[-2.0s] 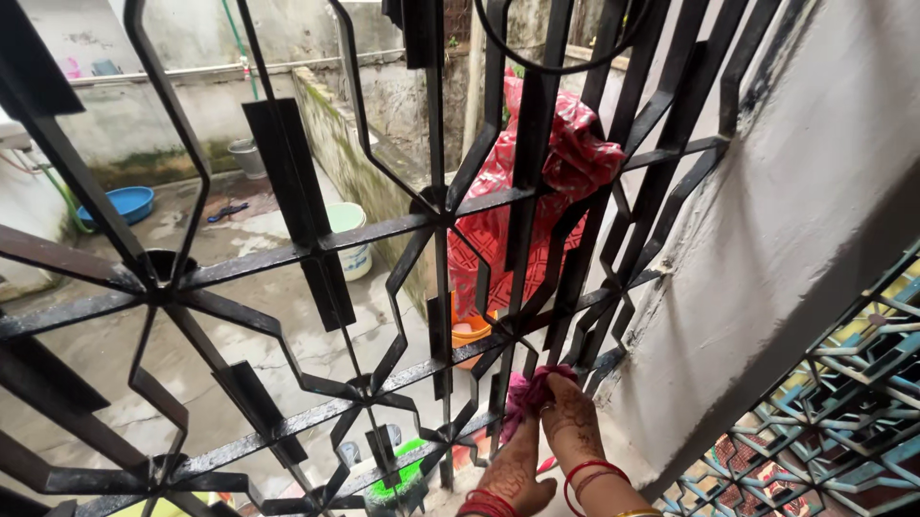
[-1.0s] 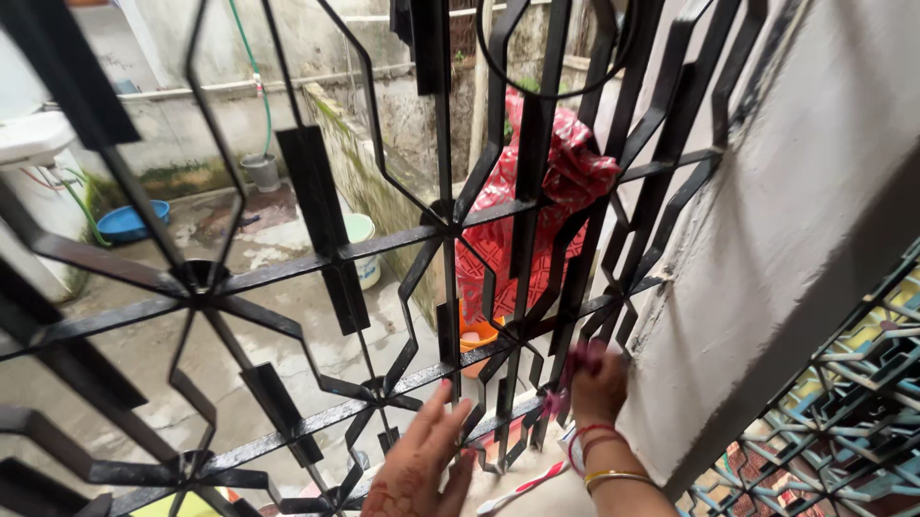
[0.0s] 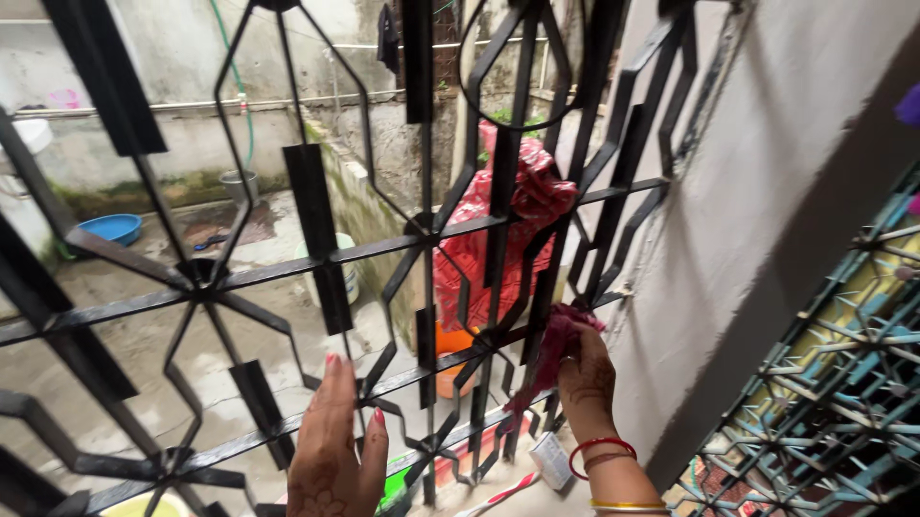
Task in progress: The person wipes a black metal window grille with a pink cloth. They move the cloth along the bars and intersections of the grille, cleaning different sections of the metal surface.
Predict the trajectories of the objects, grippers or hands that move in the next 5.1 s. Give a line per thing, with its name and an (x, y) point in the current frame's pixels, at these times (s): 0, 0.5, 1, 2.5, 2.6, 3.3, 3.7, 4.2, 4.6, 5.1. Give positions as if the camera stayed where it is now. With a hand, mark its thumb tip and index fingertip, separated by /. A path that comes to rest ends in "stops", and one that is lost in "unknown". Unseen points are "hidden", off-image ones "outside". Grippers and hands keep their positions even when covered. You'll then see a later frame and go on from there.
pink cloth: (558, 342) (602, 319) (609, 310) (584, 386) (576, 376) (559, 395) (553, 392) (512, 430) (486, 427) (468, 443)
left hand: (377, 417)/(342, 361) (398, 412)/(323, 359) (411, 416)/(332, 353) (424, 423)/(326, 352) (423, 421)/(326, 348) (429, 407)/(330, 344) (428, 417)/(318, 354) (421, 419)/(328, 353) (424, 418)/(319, 356) (411, 427)/(378, 370)
right hand: (576, 356)/(572, 326) (614, 319)/(615, 286) (626, 312)/(627, 285) (595, 382)/(599, 368) (588, 366)/(606, 342) (563, 400)/(571, 393) (549, 395)/(551, 389) (527, 408)/(534, 416) (488, 421)/(495, 410) (468, 430)/(473, 420)

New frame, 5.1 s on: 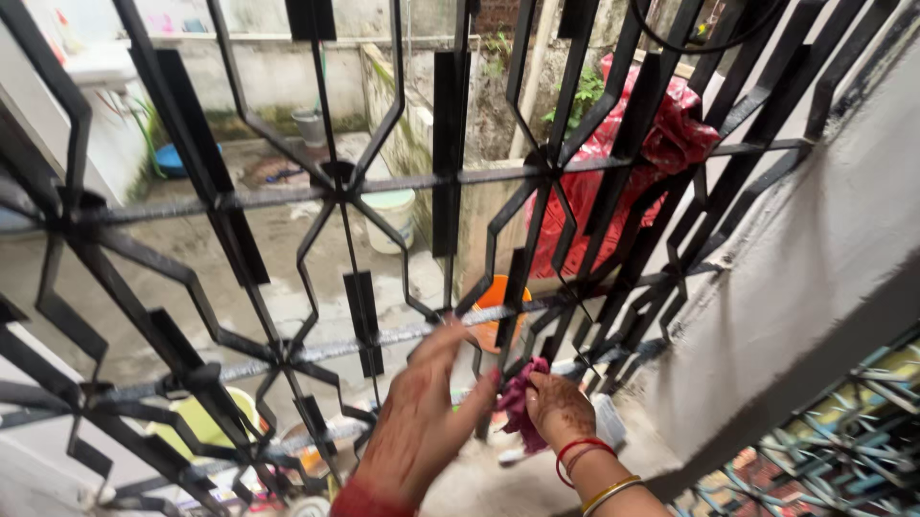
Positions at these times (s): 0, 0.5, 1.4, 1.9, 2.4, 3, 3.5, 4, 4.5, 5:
pink cloth: (523, 401) (493, 430) (428, 444) (387, 421) (343, 445) (304, 490) (316, 454) (295, 432) (269, 473) (246, 451)
left hand: (499, 373)/(466, 312) (530, 435)/(503, 352) (400, 467)/(388, 400) (339, 441)/(323, 392) (307, 459)/(313, 399) (261, 499)/(264, 474) (304, 491)/(289, 455) (284, 483)/(281, 445) (252, 486)/(246, 460) (259, 452)/(248, 435)
right hand: (526, 388)/(530, 380) (504, 411)/(497, 401) (421, 439)/(433, 433) (382, 432)/(394, 432) (336, 477)/(348, 457) (306, 483)/(302, 465) (318, 470)/(319, 464) (283, 480)/(288, 455) (279, 495)/(252, 468) (309, 472)/(296, 456)

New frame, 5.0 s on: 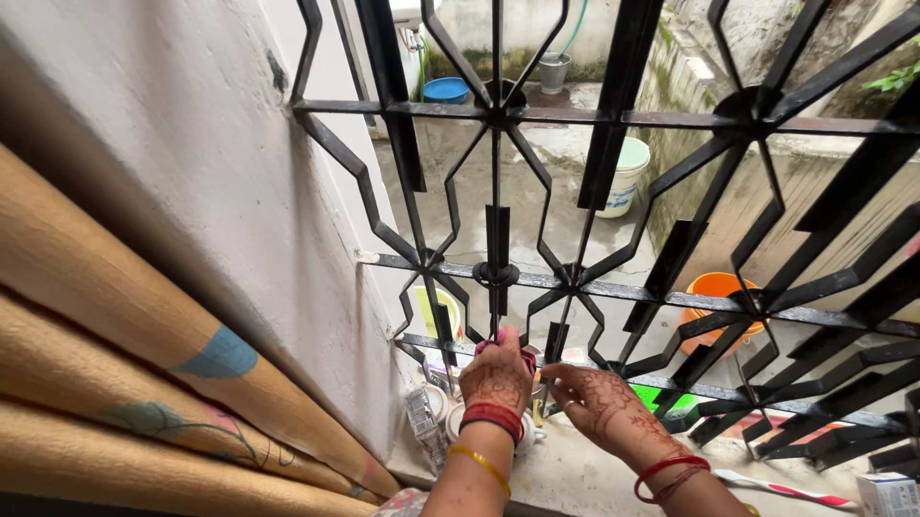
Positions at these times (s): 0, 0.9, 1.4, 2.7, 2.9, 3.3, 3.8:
pink cloth: (506, 352) (462, 345) (445, 350) (431, 320) (495, 346) (555, 234) (568, 291)
left hand: (516, 357)/(508, 340) (475, 356)/(474, 352) (429, 354)/(423, 329) (445, 329)/(436, 312) (485, 325)/(470, 309) (564, 276)/(570, 222) (576, 311)/(576, 278)
right hand: (557, 390)/(545, 373) (560, 426)/(580, 363) (554, 418)/(576, 356) (562, 439)/(563, 388) (559, 439)/(564, 394) (579, 435)/(580, 391) (586, 400)/(587, 363)

